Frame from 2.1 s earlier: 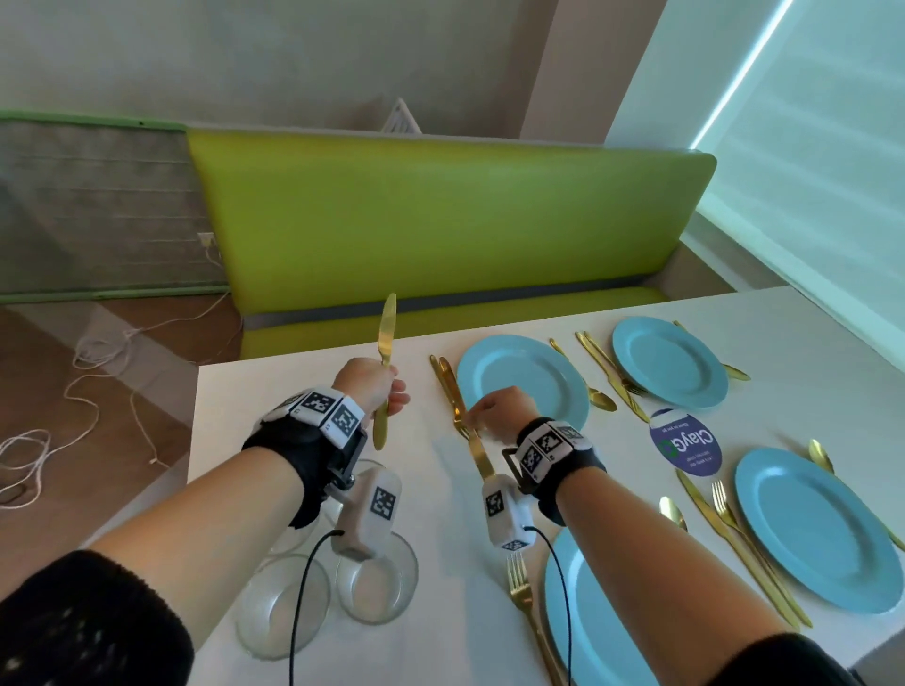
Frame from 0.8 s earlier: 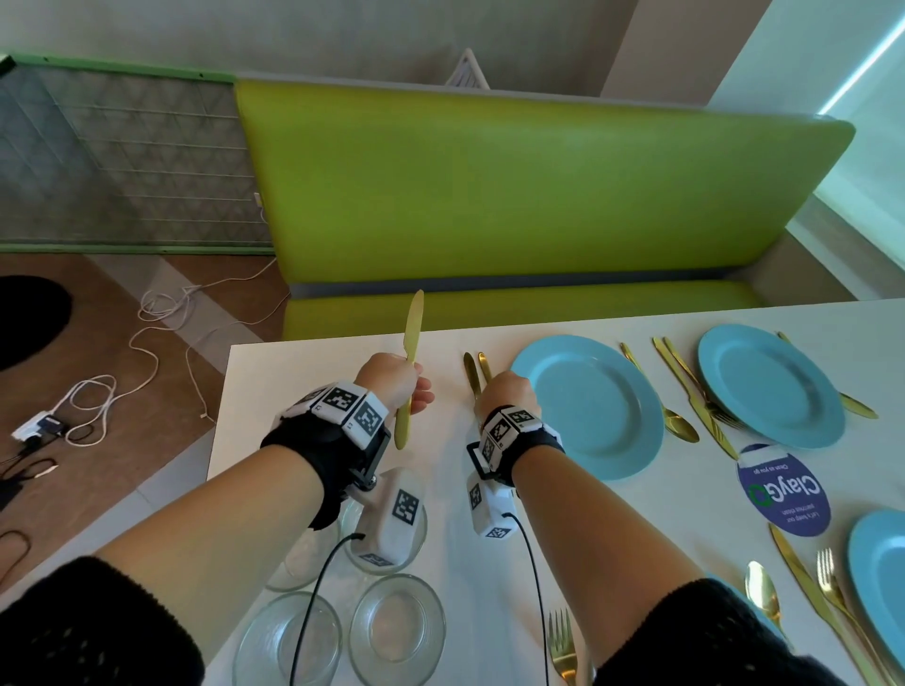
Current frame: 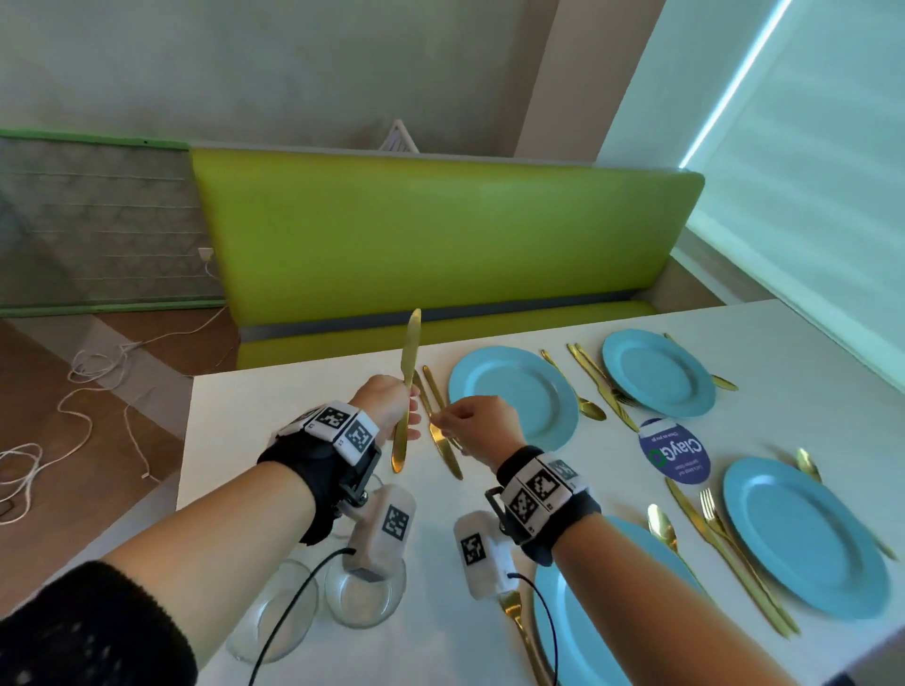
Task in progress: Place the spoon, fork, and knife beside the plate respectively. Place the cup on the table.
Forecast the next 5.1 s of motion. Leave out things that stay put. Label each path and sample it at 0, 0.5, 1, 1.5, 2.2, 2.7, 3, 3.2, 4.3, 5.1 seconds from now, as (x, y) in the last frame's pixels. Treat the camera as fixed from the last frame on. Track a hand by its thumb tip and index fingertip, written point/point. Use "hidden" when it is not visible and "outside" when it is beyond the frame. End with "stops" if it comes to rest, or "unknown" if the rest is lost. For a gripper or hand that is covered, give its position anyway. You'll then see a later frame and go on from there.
gold knife: (406, 389) (459, 683) outside outside outside outside outside stops
clear drinking glass: (271, 611) (271, 611) (271, 611) (271, 611) (271, 611) (271, 611) (271, 611) (271, 611) (458, 540) (672, 412)
clear drinking glass: (365, 591) (365, 591) (365, 591) (365, 591) (365, 591) (365, 591) (365, 591) (365, 591) (604, 530) (779, 419)
left hand: (402, 389)/(419, 397) (482, 547)/(489, 569) (456, 621)/(463, 636) (459, 642)/(468, 642) (447, 655)/(453, 664) (425, 667)/(437, 655) (274, 636)/(227, 573) (290, 675)/(186, 575) (489, 586)/(444, 493) (695, 439)/(650, 391)
right hand: (435, 411)/(440, 423) (485, 576)/(485, 593) outside (540, 675)/(539, 668) (550, 680)/(544, 672) (507, 656)/(507, 650) (389, 658)/(433, 596) (342, 657)/(419, 575) (569, 541)/(625, 513) (754, 417)/(794, 424)

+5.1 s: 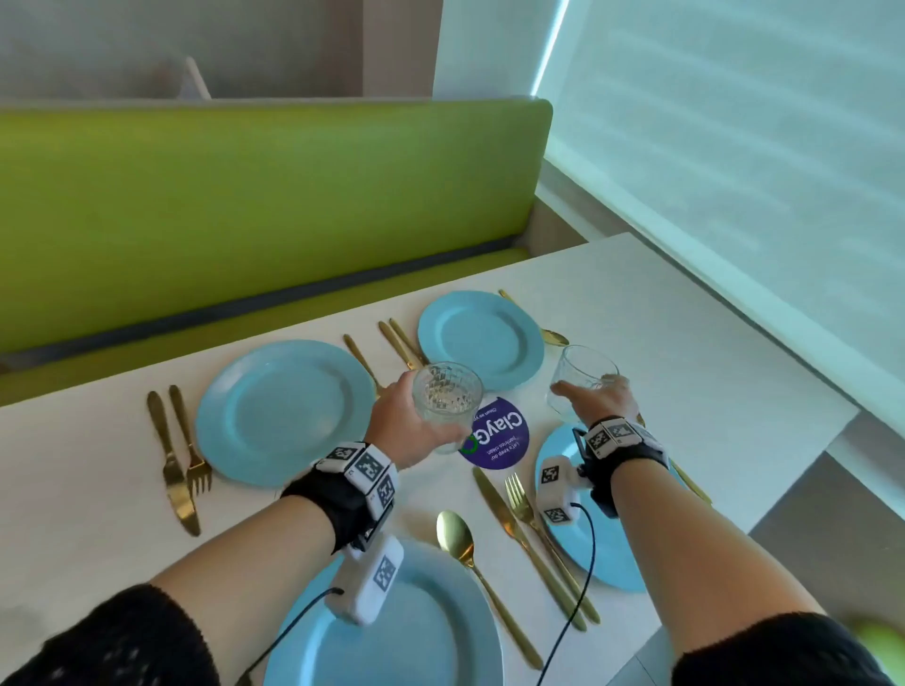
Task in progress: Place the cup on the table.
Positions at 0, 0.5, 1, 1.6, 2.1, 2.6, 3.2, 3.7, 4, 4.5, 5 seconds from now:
clear drinking glass: (447, 400) (472, 404) (482, 411) (487, 420) stops
clear drinking glass: outside outside outside outside outside outside outside outside (165, 508) (257, 500) (257, 505)
clear drinking glass: outside outside outside outside outside outside outside (199, 514) (374, 464) (416, 458) (421, 457)
left hand: (470, 430)/(432, 375) (495, 433)/(462, 385) (503, 442)/(470, 390) (508, 468)/(456, 391) (310, 607)/(305, 528) outside outside (8, 630)/outside (179, 561)/(151, 473) (274, 543)/(240, 465) (274, 549)/(239, 469)
right hand: (556, 382)/(604, 380) (565, 378)/(609, 374) (559, 391)/(612, 380) (590, 427)/(634, 399) (479, 526)/(499, 503) outside/(118, 602) outside/(16, 592) (165, 548)/(247, 484) (341, 486)/(412, 452) (385, 482)/(446, 450) (379, 484)/(450, 451)

